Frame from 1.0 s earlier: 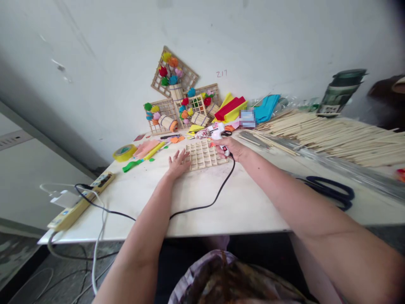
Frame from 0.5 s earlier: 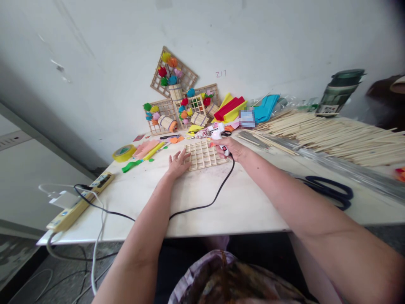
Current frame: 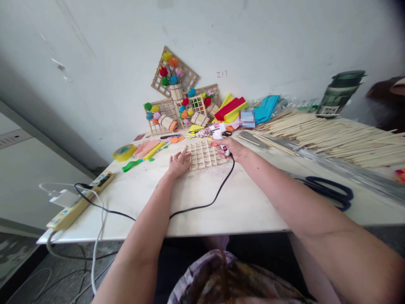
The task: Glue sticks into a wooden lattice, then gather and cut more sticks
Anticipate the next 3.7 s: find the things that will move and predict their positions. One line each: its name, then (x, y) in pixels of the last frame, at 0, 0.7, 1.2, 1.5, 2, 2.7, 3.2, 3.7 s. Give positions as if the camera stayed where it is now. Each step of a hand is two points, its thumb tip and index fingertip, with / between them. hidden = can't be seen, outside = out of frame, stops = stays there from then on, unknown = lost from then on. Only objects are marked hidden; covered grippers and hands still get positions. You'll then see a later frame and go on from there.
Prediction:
white hot glue gun: (218, 135) (220, 133) (222, 132) (222, 132) (223, 132) (225, 133) (225, 133) (223, 135)
right hand: (213, 141)/(215, 143) (216, 138)/(217, 143) (217, 137)/(220, 142) (217, 137)/(219, 142) (218, 137)/(220, 141) (220, 136)/(218, 138) (220, 137)/(221, 141) (218, 140)/(219, 144)

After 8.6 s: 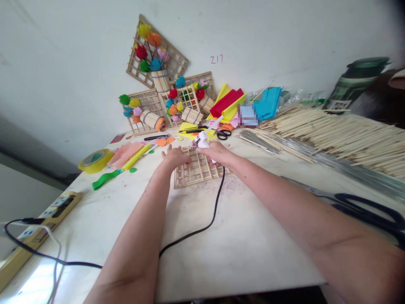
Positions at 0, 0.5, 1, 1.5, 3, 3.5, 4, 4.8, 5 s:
white hot glue gun: (203, 143) (203, 142) (202, 143) (206, 136) (205, 143) (205, 143) (205, 142) (217, 148) (217, 152)
left hand: (189, 162)/(182, 151) (189, 161)/(184, 152) (190, 163)/(187, 158) (190, 165)/(187, 159) (189, 164)/(185, 161) (190, 164)/(186, 162) (191, 166)/(186, 165) (190, 181)/(189, 177) (191, 180)/(188, 180)
right hand: (197, 150)/(203, 155) (197, 149)/(203, 155) (197, 149)/(203, 155) (201, 144)/(207, 148) (203, 154)/(208, 152) (202, 155)/(208, 152) (202, 153)/(209, 153) (213, 157)/(219, 162) (214, 163)/(220, 167)

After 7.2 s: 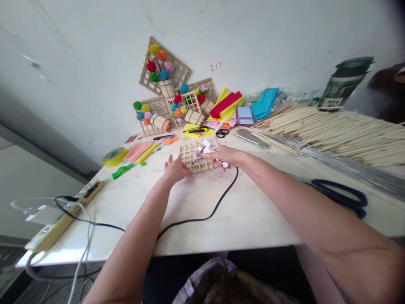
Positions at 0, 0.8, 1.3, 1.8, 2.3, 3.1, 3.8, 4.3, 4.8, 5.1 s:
white hot glue gun: (206, 149) (212, 139) (213, 138) (209, 145) (205, 148) (208, 149) (207, 152) stops
left hand: (191, 173)/(189, 170) (192, 174)/(185, 170) (183, 167)/(181, 164) (184, 170)/(181, 169) (185, 172)/(184, 169) (192, 168)/(185, 155) unknown
right hand: (203, 155)/(212, 160) (207, 144)/(213, 153) (210, 141)/(214, 151) (205, 150)/(212, 158) (202, 155)/(211, 161) (206, 157)/(217, 162) (204, 159)/(217, 164) stops

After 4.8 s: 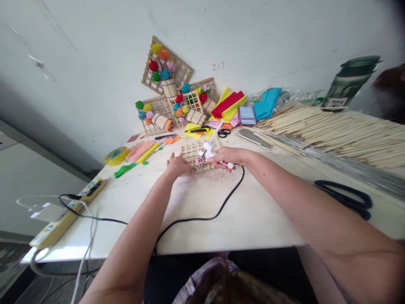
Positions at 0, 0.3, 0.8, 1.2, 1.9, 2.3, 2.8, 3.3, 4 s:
white hot glue gun: (208, 152) (209, 152) (213, 147) (219, 135) (227, 125) (224, 127) (213, 121) (211, 129) (211, 129)
left hand: (192, 168)/(188, 166) (193, 168)/(188, 167) (194, 169)/(190, 169) (187, 163)/(183, 164) (189, 159)/(187, 154) (185, 152)/(184, 152) (186, 151)/(185, 151) (197, 153)/(193, 153) (199, 158)/(196, 157)
right hand: (206, 161)/(217, 164) (206, 160)/(218, 164) (210, 154)/(221, 159) (215, 140)/(222, 147) (224, 128)/(222, 139) (219, 131)/(219, 139) (206, 124)/(211, 130) (205, 135)/(214, 140) (205, 137)/(215, 141)

